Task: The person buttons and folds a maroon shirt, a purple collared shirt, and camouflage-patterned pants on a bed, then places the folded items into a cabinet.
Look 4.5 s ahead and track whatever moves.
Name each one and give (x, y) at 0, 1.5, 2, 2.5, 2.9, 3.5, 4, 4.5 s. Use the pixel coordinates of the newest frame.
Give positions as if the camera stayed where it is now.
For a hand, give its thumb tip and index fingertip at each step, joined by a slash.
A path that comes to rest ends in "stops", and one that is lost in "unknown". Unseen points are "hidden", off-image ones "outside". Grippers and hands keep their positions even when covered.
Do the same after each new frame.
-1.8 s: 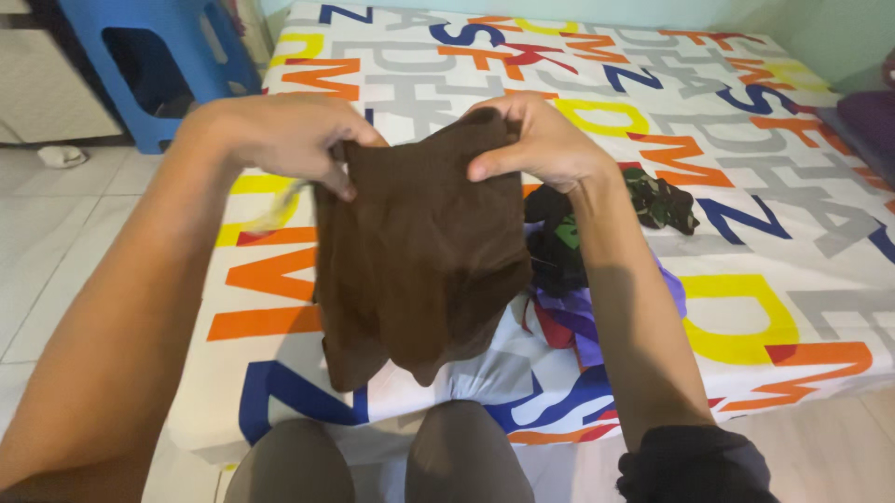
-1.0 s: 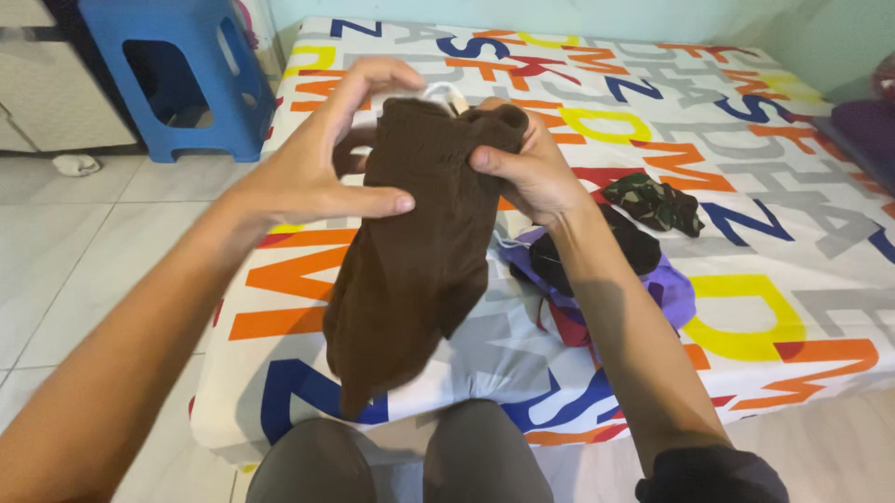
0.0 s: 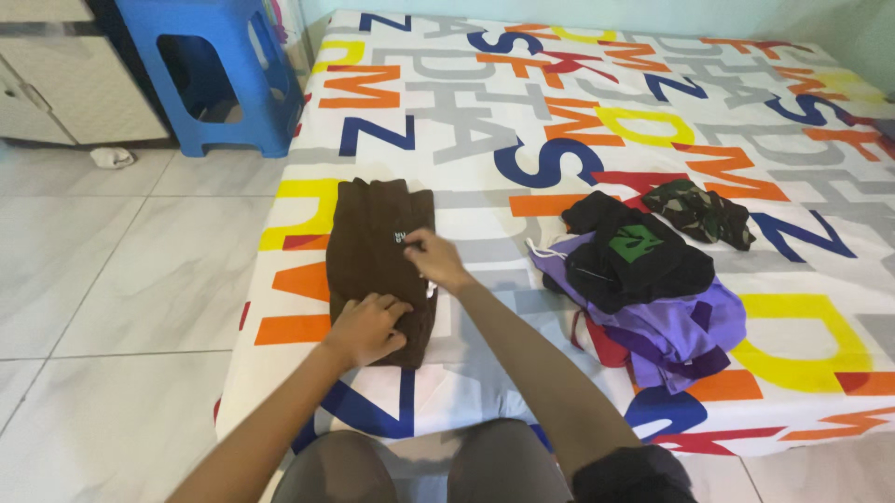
brown shorts: (382, 265) (372, 340) stops
black shorts with green print: (636, 256) (596, 266) (459, 233) (483, 230) (466, 234) (384, 205) (374, 254) (376, 269)
left hand: (399, 339)/(407, 302) (470, 268)/(460, 234) (414, 160)/(426, 121) (441, 101)/(476, 132) (447, 174)/(442, 80) (346, 241)/(363, 196) (426, 322)/(403, 277) (407, 372)/(409, 308)
right hand: (410, 251)/(411, 239) (559, 244)/(576, 231) (602, 157)/(595, 117) (485, 115)/(528, 57) (519, 126)/(525, 65) (445, 239)/(444, 207) (380, 275)/(375, 255) (534, 287)/(543, 247)

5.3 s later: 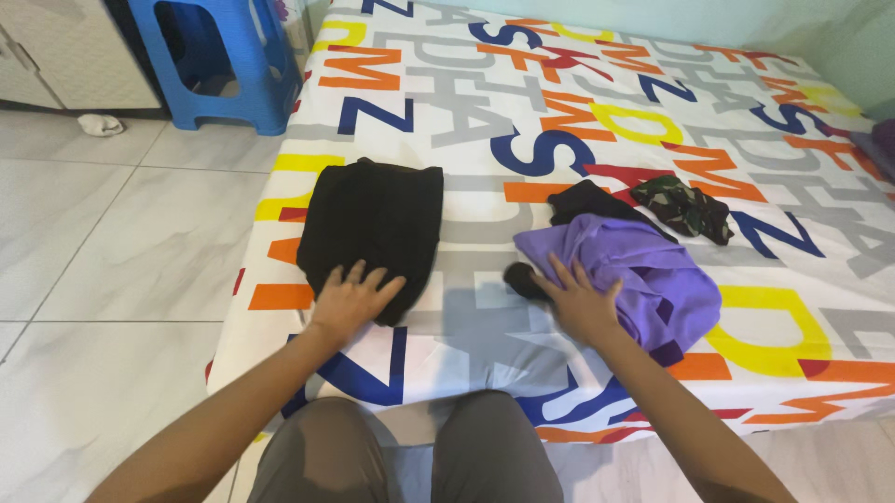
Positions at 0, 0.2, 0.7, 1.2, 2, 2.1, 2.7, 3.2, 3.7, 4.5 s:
black shorts with green print: (372, 235) (355, 224) (307, 298) stops
black shorts with yellow trim: (590, 204) (590, 204) (610, 220) (570, 119) (456, 204) (459, 205) (486, 209) (479, 289) (473, 235) (349, 230)
purple collared shirt: (632, 279) (663, 275) (684, 284) stops
left hand: (372, 299)/(398, 273) (347, 281)/(368, 252) (418, 337)/(421, 284) (503, 240)/(454, 156) (457, 174)/(441, 150) (470, 169)/(461, 130) (476, 151)/(472, 108) (445, 322)/(427, 303) (445, 263)/(420, 203) (395, 274)/(373, 231)
right hand: (558, 311)/(544, 274) (627, 312)/(618, 305) (604, 261)/(604, 235) (687, 90)/(669, 82) (530, 188)/(531, 135) (496, 197)/(525, 140) (555, 148)/(564, 128) (516, 322)/(516, 292) (485, 218)/(464, 235) (484, 275)/(497, 239)

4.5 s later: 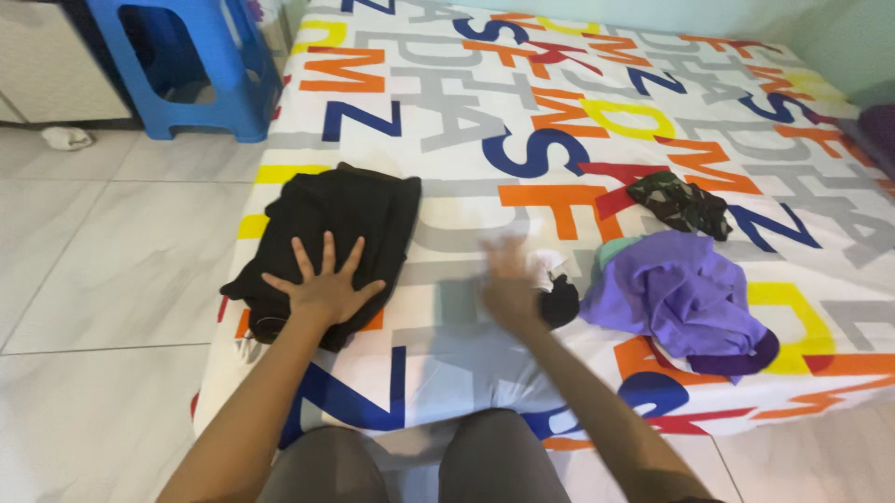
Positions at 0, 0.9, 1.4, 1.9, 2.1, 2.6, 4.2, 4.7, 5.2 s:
purple collared shirt: (678, 300) (478, 224) (465, 286) (459, 290) (459, 288) (462, 338) (499, 211) (484, 176) (529, 260)
black sock: (558, 303) (558, 303) (540, 323) (717, 327) (758, 343) (709, 350) stops
white sock: (548, 265) (548, 265) (560, 276) (733, 304) (775, 311) (750, 325) stops
left hand: (383, 285)/(359, 241) (452, 186)/(468, 176) (454, 319)/(478, 285) (446, 318)/(475, 287) (447, 301)/(467, 268) (421, 291)/(432, 288) (408, 4)/outside unknown
right hand: (475, 280)/(488, 243) (497, 314)/(471, 277) (542, 302)/(536, 288) (694, 320)/(695, 298) (686, 289)/(727, 270) (528, 284)/(536, 268) (547, 111)/(540, 84) (655, 61)/(666, 37) (440, 68)/(438, 12)

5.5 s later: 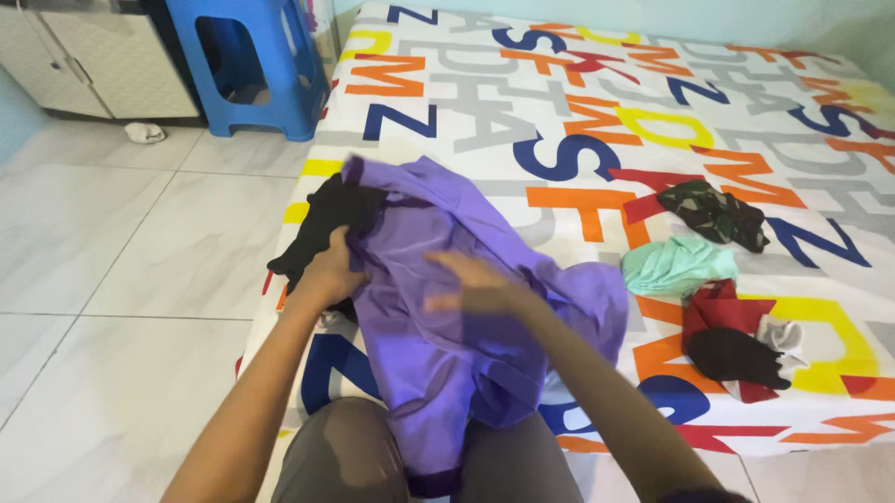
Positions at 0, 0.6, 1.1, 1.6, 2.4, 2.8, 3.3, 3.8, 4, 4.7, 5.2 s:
purple collared shirt: (461, 300) (464, 293) (481, 303) (482, 301) (478, 272) (482, 284) (495, 281) (487, 283) stops
left hand: (374, 278)/(341, 229) (390, 235)/(378, 233) (402, 234)/(388, 224) (366, 207)/(361, 187) (353, 196)/(354, 188) (380, 221)/(396, 217) (393, 285)/(398, 261) (370, 245)/(354, 234) (372, 251)/(355, 239) (375, 248)/(354, 241) (407, 315)/(417, 276)
right hand: (436, 307)/(429, 251) (495, 383)/(520, 335) (607, 289)/(603, 250) (575, 272)/(579, 256) (479, 247)/(490, 230) (556, 277)/(552, 259) (617, 316)/(624, 279) (594, 288)/(612, 282) (603, 290)/(613, 271) (606, 322)/(621, 297) (509, 343)/(514, 299)

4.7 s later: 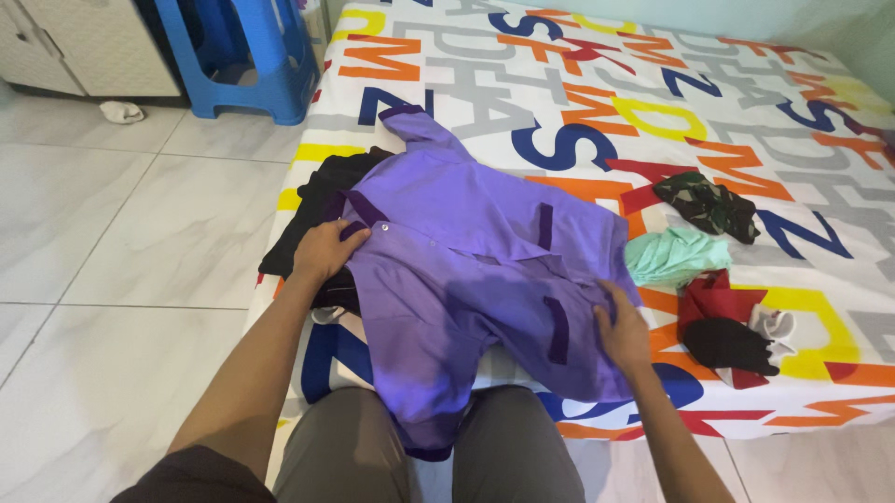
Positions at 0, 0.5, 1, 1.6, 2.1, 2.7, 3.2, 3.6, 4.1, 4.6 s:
purple collared shirt: (482, 268) (481, 264) (479, 271) (476, 289) (481, 287) (479, 291) (476, 297) (478, 303) (483, 260) (478, 257)
left hand: (370, 233)/(348, 225) (407, 301)/(417, 261) (379, 334)/(414, 321) (364, 303)/(396, 278) (376, 247)/(400, 224) (324, 245)/(351, 240) (384, 391)/(350, 399) (361, 422)/(373, 403) (349, 235)/(362, 220) (357, 287)/(315, 267)
right hand: (600, 307)/(615, 283) (507, 328)/(512, 285) (503, 371)/(507, 305) (592, 320)/(585, 287) (636, 303)/(617, 286) (641, 323)/(631, 302) (615, 395)/(627, 405) (647, 409)/(638, 401) (651, 297)/(653, 289) (592, 338)/(606, 343)

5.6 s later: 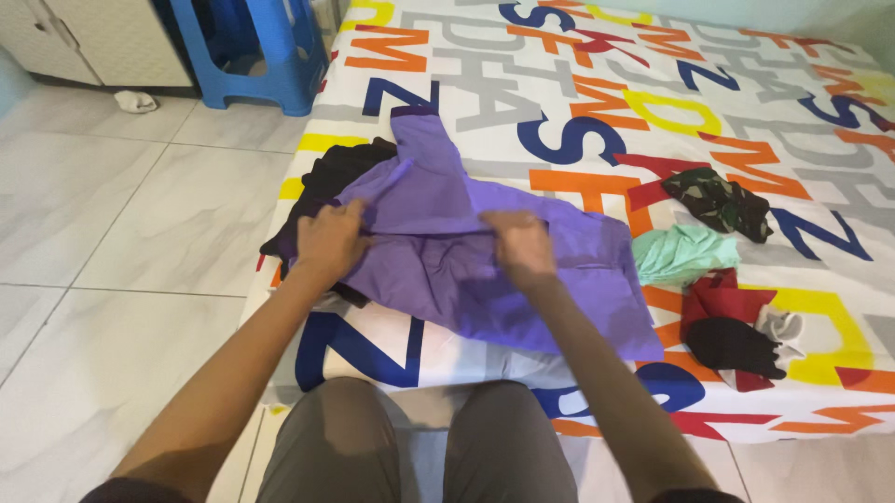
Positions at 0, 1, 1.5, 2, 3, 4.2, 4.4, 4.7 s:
purple collared shirt: (468, 258) (468, 260) (457, 265) (463, 263) (474, 283) (445, 262) (409, 239) (388, 242)
left hand: (364, 242)/(365, 209) (371, 190)/(366, 176) (334, 189)/(347, 186) (338, 205)/(354, 206) (397, 190)/(395, 182) (463, 203)/(494, 201) (349, 175)/(416, 178) (321, 198)/(358, 196)
right hand: (497, 239)/(484, 214) (563, 232)/(569, 182) (615, 259)/(606, 253) (437, 151)/(469, 147) (513, 260)/(538, 265) (558, 219)/(562, 216) (421, 199)/(427, 172) (387, 264)/(399, 223)

